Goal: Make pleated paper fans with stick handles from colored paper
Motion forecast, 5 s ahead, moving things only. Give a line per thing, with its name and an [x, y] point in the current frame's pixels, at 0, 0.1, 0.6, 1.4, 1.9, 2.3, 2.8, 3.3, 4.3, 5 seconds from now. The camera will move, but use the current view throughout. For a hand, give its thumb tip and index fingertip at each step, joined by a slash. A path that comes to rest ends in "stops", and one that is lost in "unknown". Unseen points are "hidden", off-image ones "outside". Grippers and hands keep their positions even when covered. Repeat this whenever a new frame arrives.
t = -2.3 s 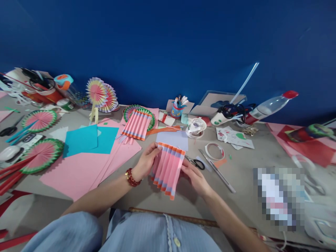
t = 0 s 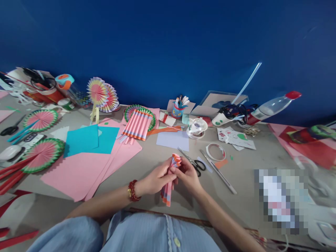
pink pleated paper with orange and blue edges: [171, 178] [170, 179] [168, 175] [173, 169] [176, 166] [176, 164] [176, 163] [176, 162] [175, 159] [175, 158]
left hand: [178, 173]/[181, 164] [178, 173]/[182, 164] [174, 171]/[181, 162] [174, 177]/[171, 176] [176, 180]/[168, 174] [169, 169]/[164, 176] [168, 169]/[163, 172] [168, 167]/[163, 170] [166, 164]/[163, 162] [163, 162]/[161, 167]
right hand: [171, 168]/[173, 166] [172, 169]/[173, 168] [176, 165]/[178, 158] [187, 159]/[187, 159] [193, 157]/[193, 158] [193, 158]/[193, 158] [193, 158]/[194, 158] [194, 158]/[194, 158] [193, 158]/[193, 156] [191, 159]/[191, 155]

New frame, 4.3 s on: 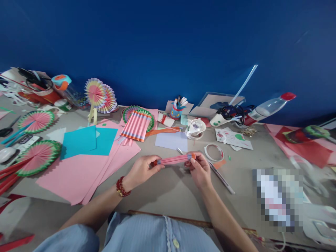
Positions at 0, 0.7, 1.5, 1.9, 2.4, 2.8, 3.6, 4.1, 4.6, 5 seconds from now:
pink pleated paper with orange and blue edges: [174, 160] [174, 159] [171, 158] [170, 159] [168, 158] [167, 159] [163, 153] [166, 162] [168, 161] [169, 161]
left hand: [164, 165]/[162, 163] [162, 163]/[159, 168] [159, 159]/[158, 158] [158, 157]/[157, 159] [156, 156]/[158, 156] [155, 154]/[156, 156] [156, 156]/[156, 158] [162, 161]/[164, 158] [166, 168]/[166, 159] [161, 160]/[164, 156]
right hand: [192, 159]/[191, 157] [190, 160]/[190, 156] [186, 160]/[186, 159] [182, 163]/[181, 160] [181, 162]/[178, 161] [180, 164]/[177, 163] [174, 171]/[174, 157] [172, 175]/[172, 160] [166, 174]/[168, 157] [165, 176]/[167, 159]

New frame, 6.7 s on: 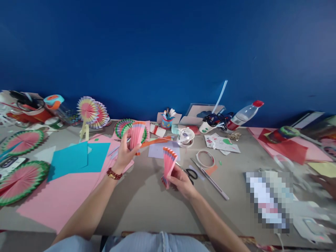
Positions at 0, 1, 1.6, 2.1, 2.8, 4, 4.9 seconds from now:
pink pleated paper with orange and blue edges: [169, 167] [188, 159] [181, 160] [184, 159] [184, 166] [182, 165] [190, 164]
pink pleated paper with orange and blue edges: hidden [157, 153] [160, 154] [164, 157] [165, 162] [165, 179] [170, 172]
right hand: [168, 177]/[165, 166] [188, 164]/[186, 162] [185, 161]/[181, 160] [185, 166]/[185, 162] [174, 169]/[174, 164] [169, 180]/[166, 171] [181, 168]/[179, 163]

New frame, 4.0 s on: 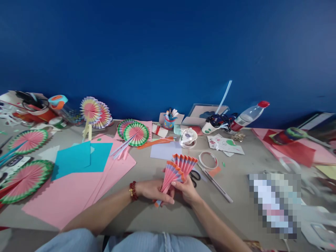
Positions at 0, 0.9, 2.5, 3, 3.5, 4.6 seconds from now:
pink pleated paper with orange and blue edges: [185, 167] [193, 165] hidden [185, 167] [189, 165] [181, 161]
pink pleated paper with orange and blue edges: [168, 181] [173, 174] [176, 165] [175, 169] [163, 154] [163, 154]
left hand: [174, 202]/[166, 202] [173, 178]/[172, 184] [174, 174]/[174, 177] [178, 183]/[175, 187] [165, 165]/[165, 168] [165, 164]/[166, 162]
right hand: [171, 182]/[169, 173] [184, 170]/[182, 164] unknown

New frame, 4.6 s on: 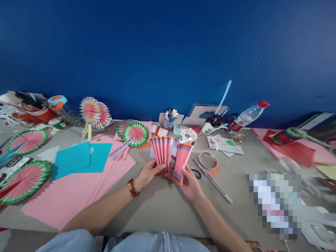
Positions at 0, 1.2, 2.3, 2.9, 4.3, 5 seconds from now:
pink pleated paper with orange and blue edges: [181, 162] [179, 166] [179, 166] [175, 168] [174, 161] [174, 161]
pink pleated paper with orange and blue edges: [163, 154] [159, 163] [157, 160] [157, 160] [167, 184] [166, 183]
left hand: [165, 164]/[166, 162] [164, 166]/[166, 164] [164, 166]/[165, 166] [147, 150]/[166, 163] [169, 179]/[169, 191] [167, 182]/[171, 190]
right hand: [182, 167]/[178, 157] [176, 170]/[176, 163] [173, 172]/[174, 165] [174, 171]/[175, 161] [169, 183]/[169, 174] [180, 186]/[179, 159]

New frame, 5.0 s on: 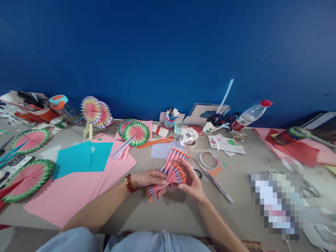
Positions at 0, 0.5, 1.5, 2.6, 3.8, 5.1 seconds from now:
pink pleated paper with orange and blue edges: [174, 160] [174, 160] [174, 160] [174, 160] [179, 165] [189, 166]
pink pleated paper with orange and blue edges: [166, 182] [166, 190] [171, 173] [166, 177] [175, 154] [175, 176]
left hand: [168, 182]/[172, 190] [168, 188]/[176, 197] [170, 180]/[171, 172] [167, 189]/[170, 171] [173, 156]/[169, 161] [174, 175]/[181, 176]
right hand: [180, 186]/[180, 159] [177, 179]/[178, 162] [181, 173]/[184, 162] [180, 174]/[182, 164] [182, 170]/[181, 173] [194, 165]/[191, 154]

